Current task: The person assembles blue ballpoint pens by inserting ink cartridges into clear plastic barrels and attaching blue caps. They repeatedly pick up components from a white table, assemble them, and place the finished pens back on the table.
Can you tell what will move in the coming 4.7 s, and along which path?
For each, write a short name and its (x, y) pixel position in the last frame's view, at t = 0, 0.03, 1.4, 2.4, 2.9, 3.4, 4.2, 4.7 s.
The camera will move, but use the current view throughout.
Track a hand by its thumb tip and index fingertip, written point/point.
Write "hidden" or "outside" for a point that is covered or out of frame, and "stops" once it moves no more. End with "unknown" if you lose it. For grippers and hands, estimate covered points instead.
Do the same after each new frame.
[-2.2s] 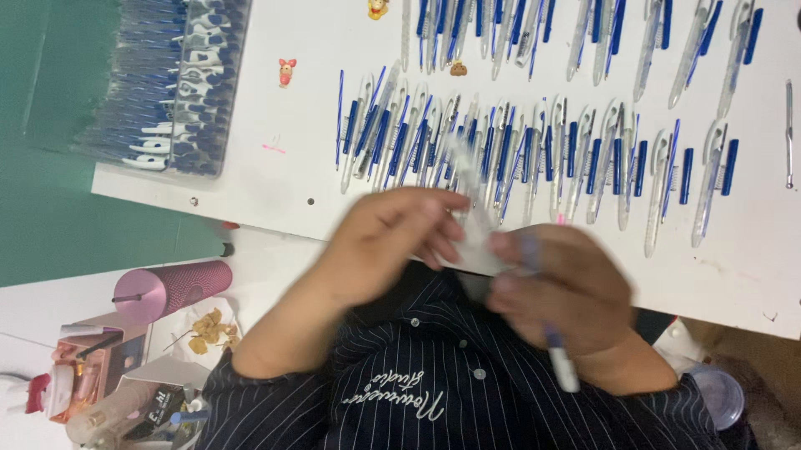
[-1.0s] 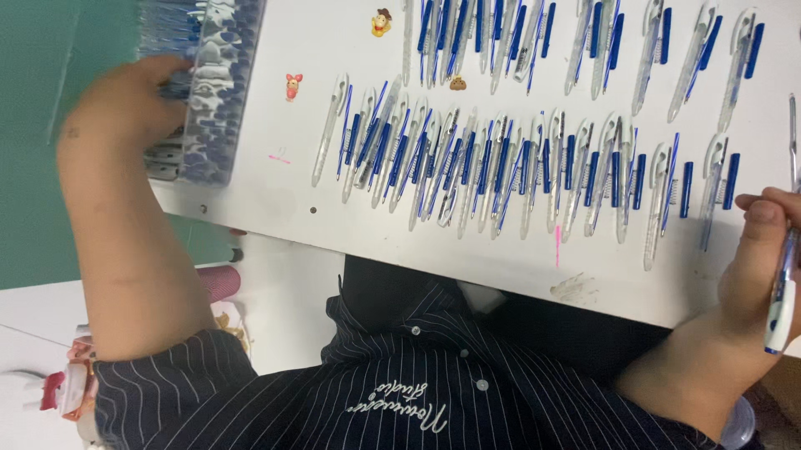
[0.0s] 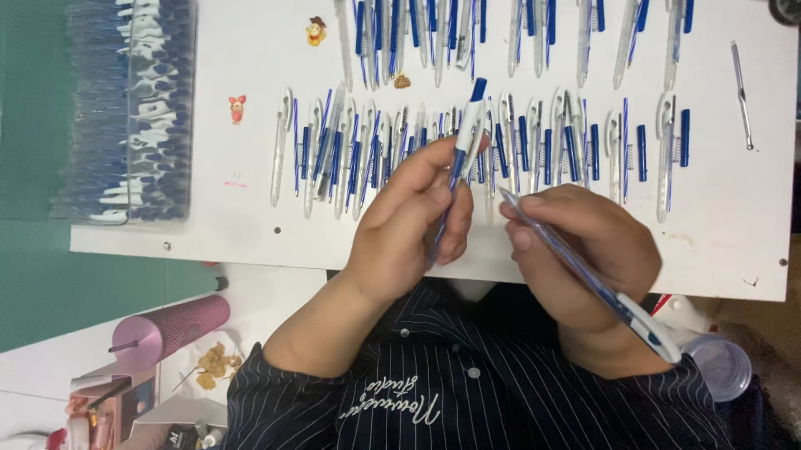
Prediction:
blue and white ballpoint pen: (588, 275) (588, 275) (574, 286) (583, 288) (655, 257) (645, 260) (653, 260) (570, 280)
clear-barreled pen with white clip: (456, 172) (460, 173) (470, 201) (476, 198) (499, 216) (514, 228) (460, 233) (456, 232)
blue pen push cap: (478, 90) (482, 94) (485, 141) (487, 146) (524, 171) (561, 180) (492, 158) (485, 152)
left hand: (444, 187)/(465, 142) (445, 185)/(470, 143) (457, 200)/(508, 163) (463, 208)/(509, 164) (480, 220)/(529, 205) (500, 231)/(542, 193) (476, 173)/(512, 188) (469, 170)/(502, 182)
right hand: (520, 231)/(524, 204) (516, 230)/(520, 203) (497, 234)/(494, 211) (500, 237)/(497, 217) (605, 171)/(575, 146) (582, 163)/(552, 163) (638, 228)/(561, 164) (495, 234)/(504, 227)

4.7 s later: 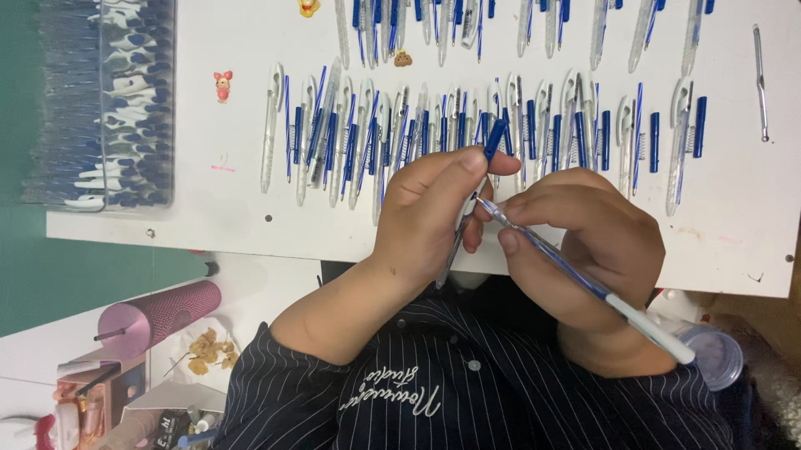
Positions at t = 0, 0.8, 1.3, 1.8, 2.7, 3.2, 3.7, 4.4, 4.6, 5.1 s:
blue and white ballpoint pen: (583, 280) (571, 287) (573, 277) (567, 279) (561, 286) (561, 286) (546, 289) (588, 235) (578, 230) (742, 202)
clear-barreled pen with white clip: (461, 225) (472, 211) (457, 225) (454, 225) (462, 220) (462, 219) (447, 224) (428, 231) (422, 232) (187, 105)
blue pen push cap: (494, 139) (486, 145) (473, 136) (481, 134) (483, 142) (485, 143) (479, 140) (503, 199) (493, 196) (221, 68)
left hand: (477, 158)/(511, 172) (480, 166)/(511, 164) (467, 159)/(504, 164) (471, 157)/(507, 167) (475, 163)/(500, 199) (478, 164)/(501, 198) (471, 162)/(486, 207) (485, 214)/(506, 202) (459, 218)/(470, 209) (216, 91)/(213, 109)
right hand: (503, 229)/(514, 221) (498, 220)/(492, 217) (497, 223)/(498, 206) (494, 222)/(499, 211) (493, 221)/(491, 212) (492, 222)/(493, 215) (491, 219)/(484, 215) (527, 178)/(512, 176) (524, 179)/(516, 164) (702, 127)/(723, 103)

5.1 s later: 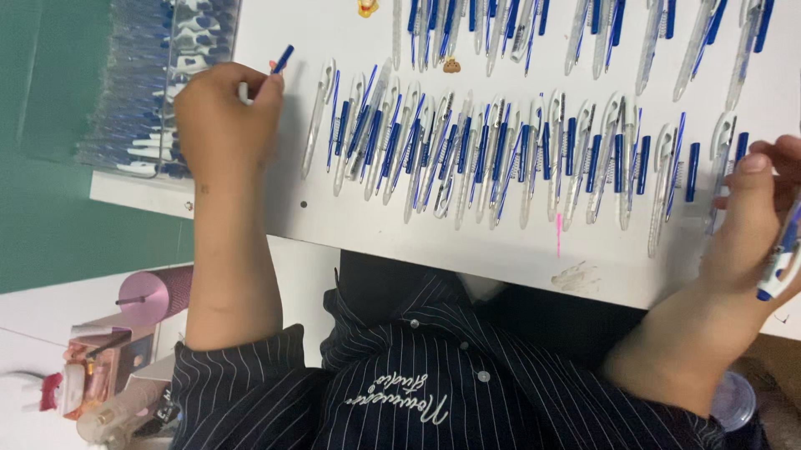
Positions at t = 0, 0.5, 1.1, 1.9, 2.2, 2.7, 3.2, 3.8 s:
blue and white ballpoint pen: (786, 244) (775, 227) (533, 294) (720, 319) (799, 339) (570, 276) (604, 279) (725, 241)
clear-barreled pen with white clip: (245, 93) (270, 135) (453, 176) (613, 241) (667, 298) (551, 249) (589, 254) hidden
blue pen push cap: (282, 61) (308, 113) stops
thin blue ink cartridge: hidden hidden (464, 189) (450, 131) (439, 128) (462, 157) (411, 140) (274, 101)
small metal spring: hidden hidden hidden (476, 156) (470, 154) (515, 202) (540, 202) hidden
left hand: (274, 82)/(268, 99) (297, 120)/(301, 127) (399, 77)/(428, 112) (442, 113)/(459, 112) (432, 113)/(449, 110) (468, 147)/(486, 142) (447, 160)/(460, 160) (302, 124)/(302, 127)
right hand: (751, 165)/(774, 143) (739, 166)/(754, 151) (470, 264)/(487, 234) (678, 293)/(680, 261) outside/(747, 284) (521, 210)/(530, 201) (540, 211)/(552, 204) (657, 168)/(684, 158)

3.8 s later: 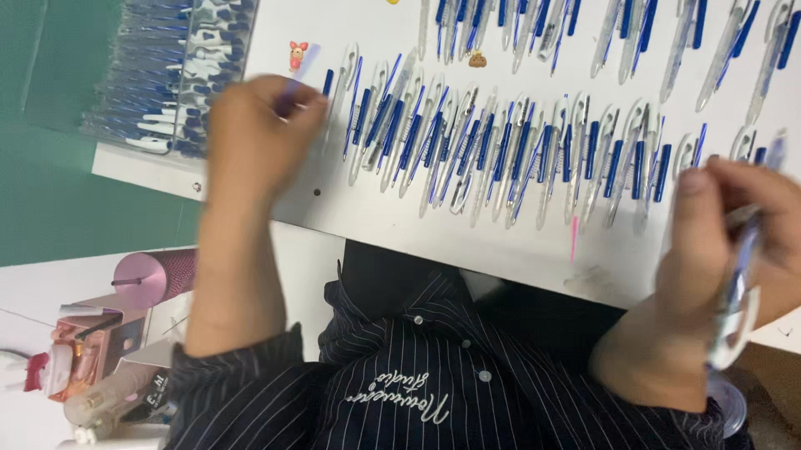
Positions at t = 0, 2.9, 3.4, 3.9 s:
thin blue ink cartridge: (298, 77) (328, 108) stops
left hand: (323, 104)/(322, 107) (311, 119)/(305, 112) (138, 52)/(152, 31) (185, 37)/(180, 3)
right hand: (682, 173)/(710, 165) outside unknown

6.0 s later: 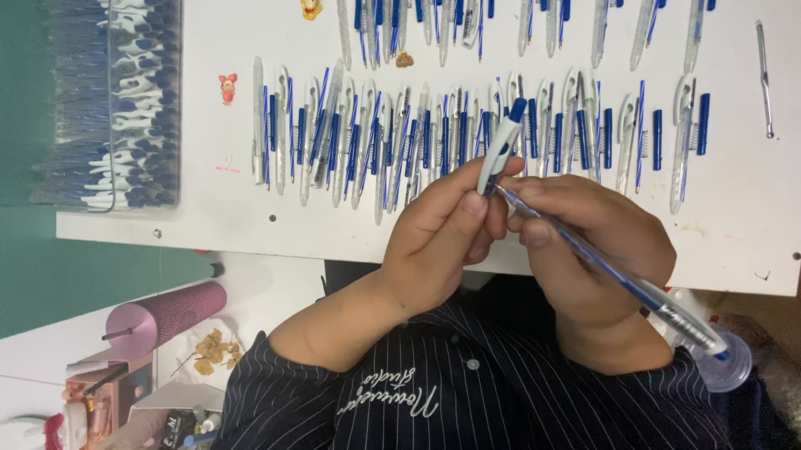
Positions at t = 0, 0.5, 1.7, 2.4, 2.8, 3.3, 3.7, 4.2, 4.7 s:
blue and white ballpoint pen: (609, 270) (596, 290) (613, 221) (634, 255) (562, 272) (549, 283) (542, 287) (530, 291) (536, 280)
clear-barreled pen with white clip: (486, 185) (486, 191) (502, 219) (440, 222) (447, 222) (449, 221) (446, 226) (453, 219) (446, 221)
blue pen push cap: (517, 110) (518, 124) (530, 187) (463, 143) (468, 138) (468, 142) (463, 141) (457, 142) (453, 136)
left hand: (475, 202)/(515, 160) (477, 209)/(508, 165) (497, 212)/(527, 214) (454, 154)/(469, 176) (453, 154)/(477, 163) (452, 165)/(481, 165) (454, 163)/(481, 175) (448, 167)/(474, 158) (442, 154)/(481, 158)
right hand: (529, 222)/(523, 191) (517, 228)/(515, 204) (546, 170)/(520, 162) (606, 224)/(529, 166) (485, 230)/(486, 212) (481, 226)/(478, 216) (477, 233)/(477, 218) (476, 231)/(469, 209) (474, 226)/(474, 211)

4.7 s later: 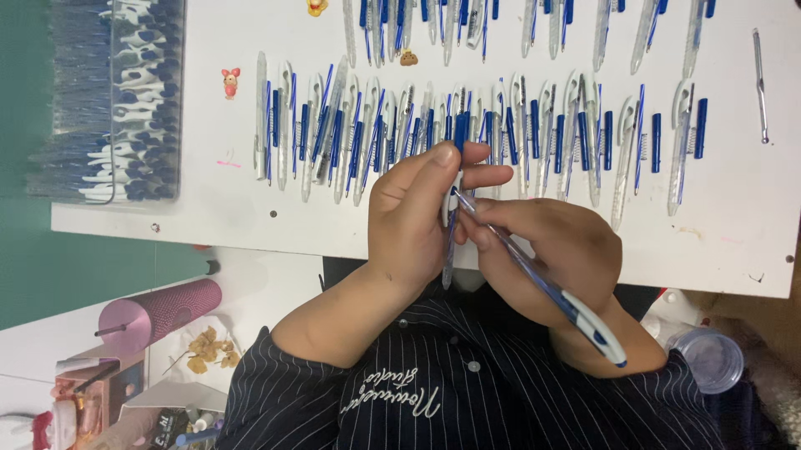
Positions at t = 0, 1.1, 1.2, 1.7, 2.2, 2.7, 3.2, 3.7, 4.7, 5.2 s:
blue and white ballpoint pen: (539, 278) (584, 262) (572, 269) (516, 309) (574, 308) (570, 309) (567, 305) (610, 233) (741, 141) (748, 142)
clear-barreled pen with white clip: (451, 219) (442, 210) (431, 210) (430, 213) (456, 231) (459, 232) (459, 229) (476, 256) hidden hidden
blue pen push cap: (459, 134) (433, 113) (403, 109) (385, 117) (459, 134) (472, 147) (471, 147) (519, 184) outside outside
left hand: (448, 152)/(486, 157) (428, 140)/(451, 145) (403, 137)/(428, 134) (385, 139)/(415, 139) (452, 153)/(481, 159) (460, 166)/(490, 171) (459, 167)/(488, 168) (492, 195)/(517, 203) outside/(294, 7) (326, 7)/(316, 38)
right hand: (479, 223)/(478, 209) (546, 222)/(530, 191) (521, 229)/(503, 198) (454, 273)/(460, 255) (505, 257)/(511, 223) (485, 245)/(493, 234) (492, 240)/(490, 230) (557, 193)/(536, 159) (703, 82)/(712, 74) (712, 84)/(712, 80)

